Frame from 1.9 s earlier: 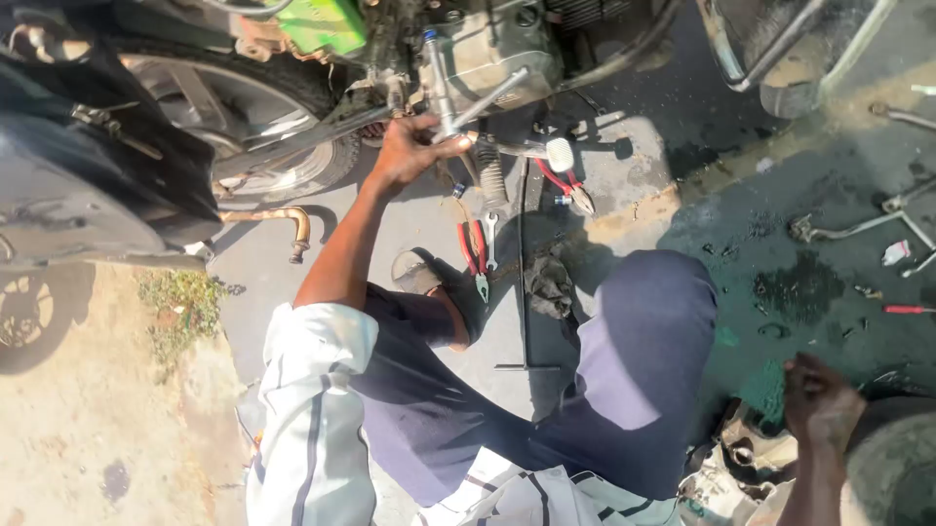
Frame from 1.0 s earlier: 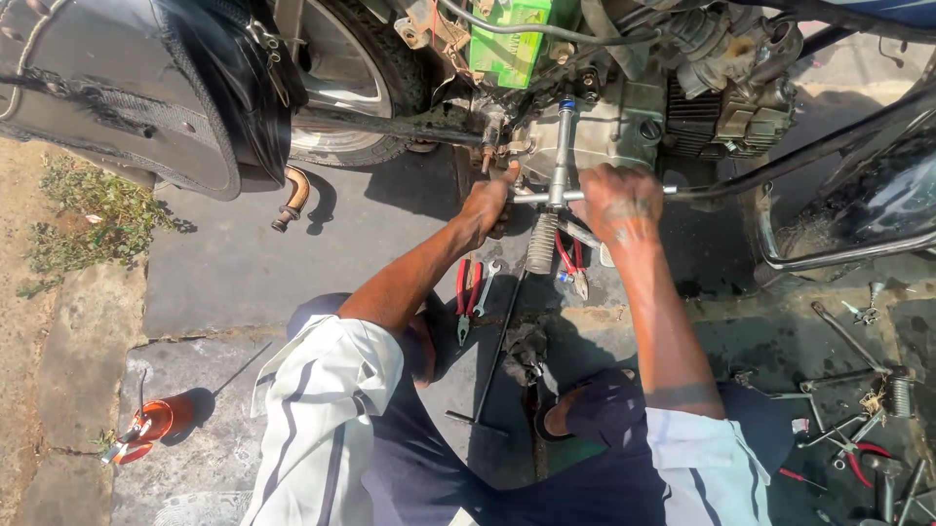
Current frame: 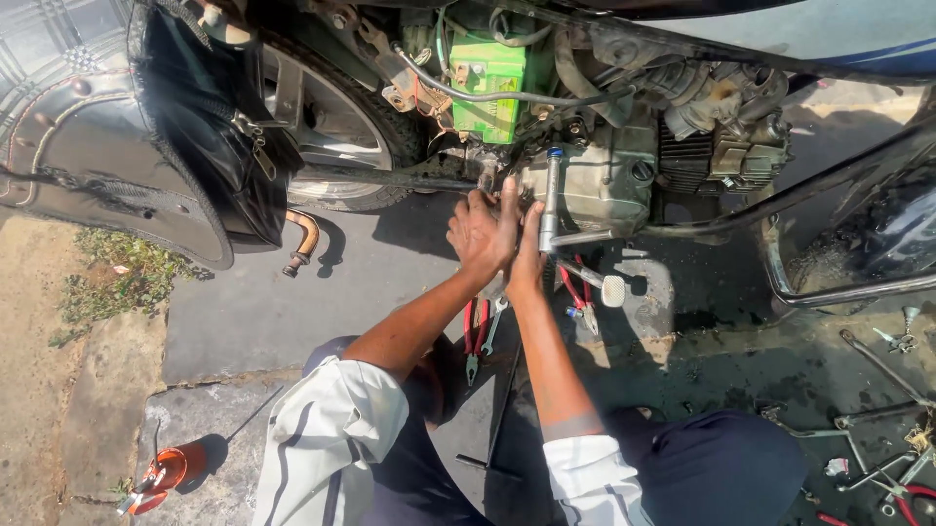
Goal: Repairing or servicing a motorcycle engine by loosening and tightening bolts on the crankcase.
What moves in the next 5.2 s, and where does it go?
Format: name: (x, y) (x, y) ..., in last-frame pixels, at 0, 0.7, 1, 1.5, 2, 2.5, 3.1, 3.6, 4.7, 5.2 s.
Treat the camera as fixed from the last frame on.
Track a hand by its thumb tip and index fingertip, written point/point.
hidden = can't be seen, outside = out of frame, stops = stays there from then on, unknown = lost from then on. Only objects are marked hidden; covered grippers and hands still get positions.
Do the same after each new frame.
chrome T-handle socket wrench: (550, 219) (546, 206) (552, 207) (546, 211) (543, 204) (542, 206) (525, 232) (527, 194) (545, 209) (544, 225)
left hand: (522, 193)/(493, 205) (518, 221)/(507, 244) (513, 220)/(484, 234) (479, 145)/(483, 182) (451, 147)/(465, 186) (518, 156)/(499, 195) (695, 269)/(658, 252) (489, 211)/(485, 235) (496, 147)/(505, 181) (671, 241)/(637, 222)
right hand: (533, 207)/(514, 199) (536, 253)/(571, 231) (528, 255)/(578, 227) (524, 241)/(571, 241) (526, 243)/(553, 212) (545, 246)/(560, 237) (496, 220)/(475, 231) (518, 203)/(510, 210) (523, 230)/(536, 212) (553, 230)/(517, 212)

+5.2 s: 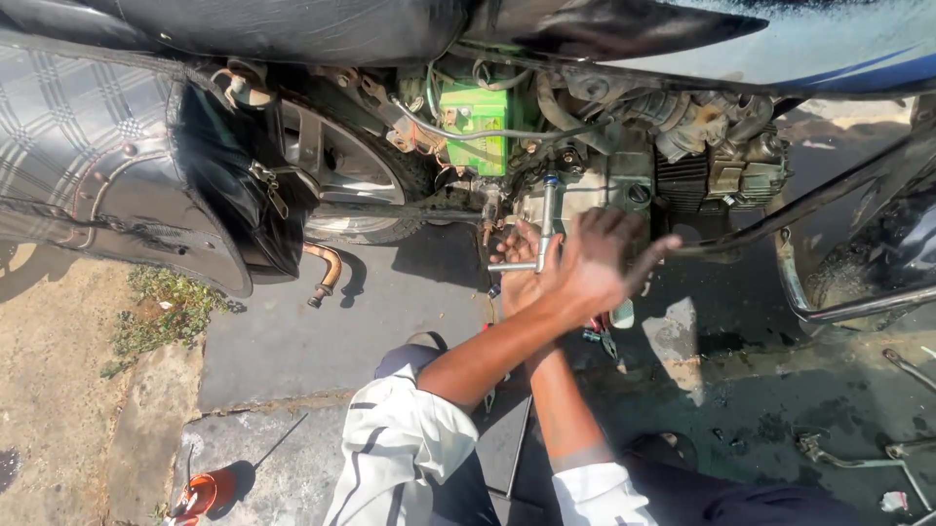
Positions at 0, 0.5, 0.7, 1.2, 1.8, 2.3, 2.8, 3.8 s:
chrome T-handle socket wrench: (546, 241) (535, 220) (531, 226) (542, 241) (532, 203) (536, 156) (508, 164) (545, 220)
left hand: (665, 253)/(633, 235) (489, 216)/(509, 227) (485, 215)/(503, 221) (639, 245)/(588, 260) (511, 217)/(507, 231) (497, 226)/(507, 236) (482, 218)/(489, 232) (496, 228)/(490, 247)
right hand: (554, 245)/(519, 229) (504, 269)/(544, 285) (534, 269)/(564, 241) (540, 245)/(517, 256) (526, 208)/(541, 197) (545, 228)/(543, 220) (503, 223)/(515, 217) (538, 260)/(572, 242)

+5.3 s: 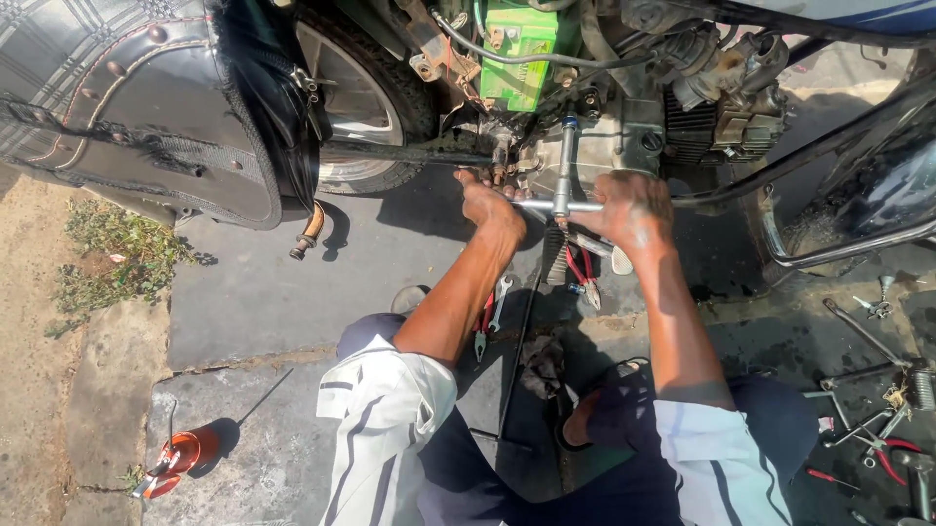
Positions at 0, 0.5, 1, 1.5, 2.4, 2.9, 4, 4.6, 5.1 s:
chrome T-handle socket wrench: (563, 184) (579, 175) (562, 188) (575, 187) (565, 186) (559, 196) (538, 191) (573, 190) (579, 189)
left hand: (459, 169)/(489, 180) (595, 163)/(573, 160) (498, 189)/(514, 207) (692, 195)/(672, 199) (486, 147)/(515, 171) (514, 197)/(517, 223) (478, 169)/(476, 192) (555, 125)/(520, 173) (635, 144)/(588, 181)
right hand: (559, 225)/(595, 200) (547, 183)/(501, 186) (555, 226)/(608, 200) (572, 195)/(565, 188) (570, 215)/(585, 227) (543, 196)/(545, 197) (543, 230)/(579, 207) (546, 212)/(568, 210) (554, 210)/(557, 216)

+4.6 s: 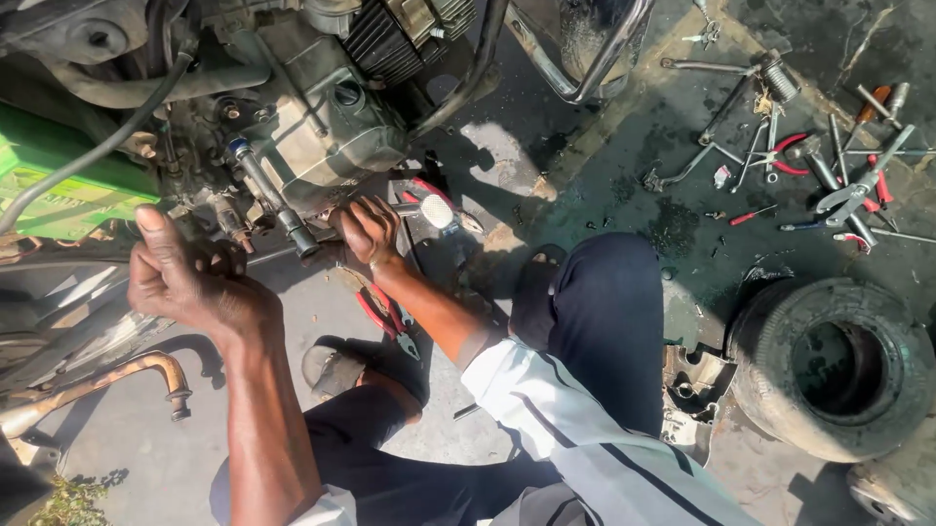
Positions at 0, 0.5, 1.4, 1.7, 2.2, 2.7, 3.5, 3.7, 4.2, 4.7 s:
chrome T-handle socket wrench: (288, 219) (299, 208) (316, 189) (316, 180) (308, 190) (311, 191) (302, 205) (302, 204) (306, 210) (316, 209)
left hand: (129, 228)/(178, 284) (258, 155)/(249, 233) (252, 233)/(279, 244) (267, 226)/(289, 229) (267, 235)/(283, 244) (258, 240)/(276, 249) (192, 260)/(226, 255) (183, 250)/(218, 251) (153, 237)/(195, 249) (222, 235)/(222, 269)
right hand: (308, 241)/(332, 216) (324, 223)/(337, 224) (323, 214)/(304, 199) (321, 212)/(302, 195) (322, 217)/(290, 200) (332, 215)/(301, 197) (326, 237)/(282, 216) (346, 236)/(282, 222) (362, 233)/(310, 228) (368, 237)/(316, 230)

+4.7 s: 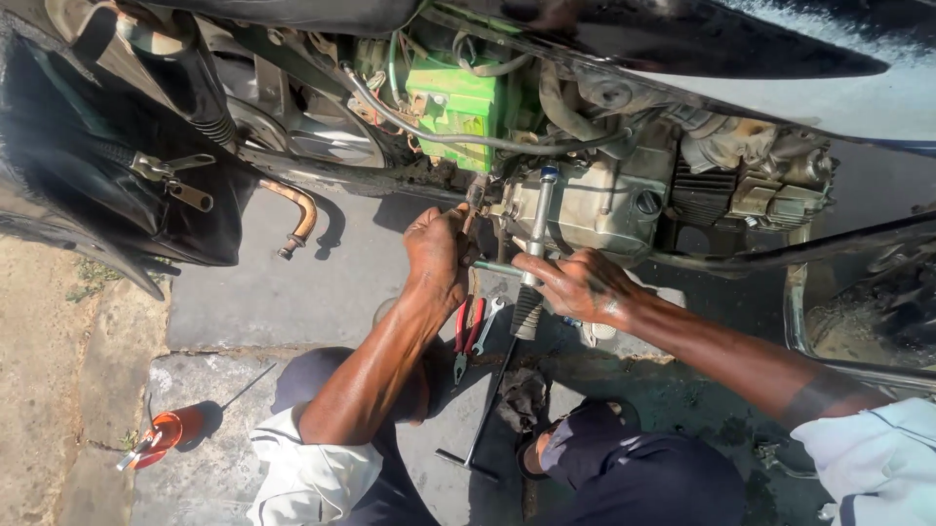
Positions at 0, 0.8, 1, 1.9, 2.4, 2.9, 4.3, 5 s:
chrome T-handle socket wrench: (537, 244) (560, 244) (556, 244) (561, 220) (556, 234) (552, 246) (544, 235) (560, 222)
left hand: (464, 202)/(444, 229) (458, 189)/(452, 219) (463, 188)/(457, 215) (509, 228)/(506, 236) (445, 218)/(474, 204) (464, 197)/(477, 215) (443, 158)/(444, 197) (477, 192)/(494, 209)
right hand: (541, 289)/(517, 252) (522, 263)/(536, 267) (515, 260)/(531, 265) (535, 266)/(537, 233) (512, 283)/(575, 282) (542, 298)/(604, 287) (523, 266)/(553, 259) (512, 256)/(577, 244)

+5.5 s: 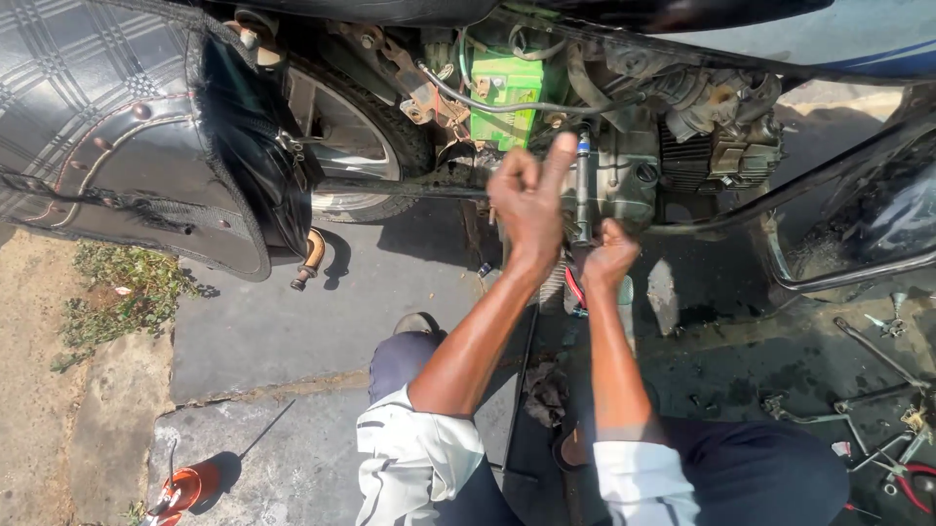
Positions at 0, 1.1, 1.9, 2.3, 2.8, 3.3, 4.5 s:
left hand: (573, 173)/(562, 193) (485, 174)/(504, 201) (479, 193)/(503, 206) (700, 220)/(713, 232) (522, 192)/(518, 206) (518, 214)/(535, 218) (542, 168)/(567, 183)
right hand: (583, 221)/(593, 234) (621, 200)/(656, 189) (531, 261)/(561, 283) (582, 201)/(560, 192) (627, 211)/(634, 199) (637, 190)/(668, 189) (570, 213)/(593, 188)

